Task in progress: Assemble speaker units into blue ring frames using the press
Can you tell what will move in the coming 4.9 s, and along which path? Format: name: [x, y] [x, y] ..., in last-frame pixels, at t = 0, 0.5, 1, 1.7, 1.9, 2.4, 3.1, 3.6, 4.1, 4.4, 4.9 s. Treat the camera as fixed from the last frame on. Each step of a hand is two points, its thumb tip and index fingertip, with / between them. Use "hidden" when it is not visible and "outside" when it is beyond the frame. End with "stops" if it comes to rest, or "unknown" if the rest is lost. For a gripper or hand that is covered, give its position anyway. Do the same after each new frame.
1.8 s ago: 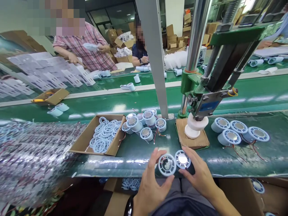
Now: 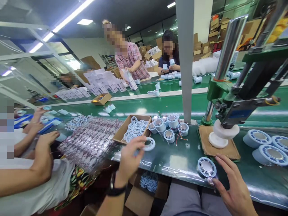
light blue spoked ring frame: [148, 144] [192, 176] [191, 191] [194, 177] [194, 176] [193, 179] [193, 183] [188, 182] [195, 183] [195, 185] [195, 188]
left hand: [142, 144]/[144, 146] [182, 175]/[185, 174] [191, 179]/[194, 172] [193, 189]/[184, 166] [191, 190]/[183, 166] [195, 193]/[184, 167] [191, 193]/[181, 174] [193, 180]/[191, 186] [186, 174]/[192, 185] [189, 181]/[194, 189] [187, 181]/[194, 191]
right hand: [214, 174]/[214, 158] [195, 174]/[190, 161] [192, 186]/[185, 169] [200, 177]/[192, 166] [201, 177]/[194, 164] [201, 178]/[198, 160] [202, 189]/[204, 168] [200, 188]/[190, 181] [200, 187]/[191, 182] [201, 186]/[194, 185] [204, 188]/[194, 187]

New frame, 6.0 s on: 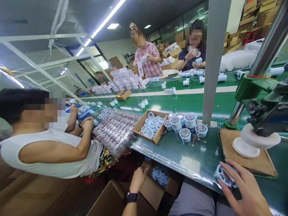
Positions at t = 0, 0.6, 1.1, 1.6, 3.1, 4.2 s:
light blue spoked ring frame: hidden hidden [205, 180] [210, 183] [216, 170] [237, 138]
light blue speaker unit with wires: [226, 176] [223, 171] [223, 167] [223, 167] [216, 173] [236, 140]
left hand: [149, 164]/[148, 165] [153, 114]/[151, 112] [198, 169]/[197, 165] [217, 202]/[203, 167] [221, 178]/[214, 159] [250, 150]/[241, 136]
right hand: [222, 178]/[219, 164] [219, 175]/[214, 163] [223, 189]/[217, 169] [219, 186]/[210, 170] [224, 182]/[224, 161] unknown

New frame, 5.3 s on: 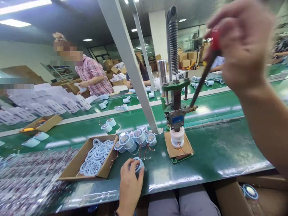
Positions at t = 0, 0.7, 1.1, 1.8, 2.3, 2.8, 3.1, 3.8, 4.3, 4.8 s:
light blue spoked ring frame: hidden [181, 137] [207, 138] stops
light blue speaker unit with wires: [177, 141] [179, 139] [205, 140] stops
light blue speaker unit with wires: [138, 165] [134, 163] [130, 167] [129, 168] [126, 178] [132, 165] [135, 158] [167, 170] [170, 171] [167, 174]
light blue spoked ring frame: hidden hidden hidden hidden hidden hidden hidden [137, 171] [152, 172] [167, 172]
press lever with red knob: [205, 73] [191, 87] stops
left hand: [140, 166]/[140, 164] [135, 162]/[136, 153] [129, 170]/[130, 157] [128, 175]/[133, 158] [120, 189]/[133, 169] [136, 167]/[147, 157] [106, 144]/[107, 139] [131, 177]/[133, 175] [153, 178]/[149, 164] [166, 182]/[163, 160]
right hand: [233, 26]/[210, 34] [175, 138]/[185, 125] [202, 139]/[207, 125] [139, 141]/[134, 132] [140, 151]/[132, 140] [144, 138]/[135, 129] [137, 153]/[130, 146] [168, 174]/[162, 169] [171, 176]/[164, 170] [173, 179]/[172, 159]

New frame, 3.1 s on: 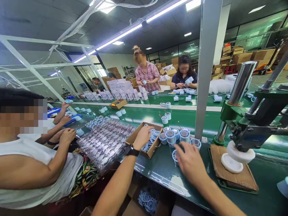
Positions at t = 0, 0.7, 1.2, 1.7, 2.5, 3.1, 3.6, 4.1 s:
light blue speaker unit with wires: [177, 157] [213, 192] [217, 198] [212, 200] [212, 200] [212, 203] outside outside
light blue spoked ring frame: hidden [178, 171] [190, 181] [211, 197] [212, 197] [212, 200] [219, 215] outside
left hand: [155, 133]/[156, 129] [172, 172]/[175, 172] [190, 187]/[189, 170] [212, 204]/[212, 177] [217, 204]/[217, 182] [220, 210]/[202, 177] outside/[204, 183] outside/[208, 188]
right hand: [180, 153]/[174, 143] [214, 196]/[206, 185] [218, 201]/[210, 188] [219, 207]/[224, 182] [224, 207]/[239, 181] [222, 206]/[228, 183] outside/[267, 209] outside/[269, 215]

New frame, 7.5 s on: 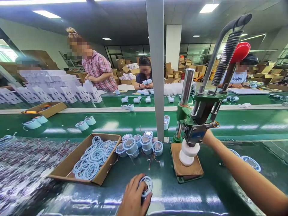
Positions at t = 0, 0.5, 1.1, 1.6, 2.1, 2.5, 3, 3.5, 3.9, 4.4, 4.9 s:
light blue spoked ring frame: [145, 186] [146, 185] [146, 185] [135, 188] [149, 210] [176, 198] [176, 195] [176, 195] [176, 197] [182, 208] [184, 215]
light blue speaker unit with wires: [166, 119] hidden hidden hidden [177, 200] [177, 199] [177, 196] [177, 195] [177, 198] [184, 208] outside
light blue speaker unit with wires: [166, 125] hidden hidden [157, 173] stops

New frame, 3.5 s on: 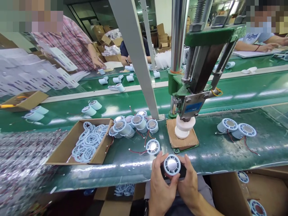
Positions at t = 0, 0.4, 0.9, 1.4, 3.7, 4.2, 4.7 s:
light blue spoked ring frame: [172, 164] [172, 166] [177, 175] [178, 182] [183, 131] [195, 126] [206, 121]
light blue speaker unit with wires: [172, 166] [172, 168] [178, 177] [179, 186] [182, 135] [183, 133] [206, 124]
light blue speaker unit with wires: [153, 147] [153, 147] [153, 147] [153, 147] [153, 147] [159, 142] [159, 141]
press lever with red knob: [224, 57] [224, 57] [224, 57] [224, 57] hidden [240, 20] [240, 20]
left hand: [172, 172]/[160, 153] [173, 172]/[162, 153] [178, 183]/[170, 159] [181, 189]/[176, 169] [183, 137]/[176, 121] [156, 151]/[164, 138] [93, 132]/[90, 129]
right hand: [171, 170]/[186, 155] [171, 168]/[175, 155] [179, 181]/[194, 171] [180, 188]/[199, 180] unknown

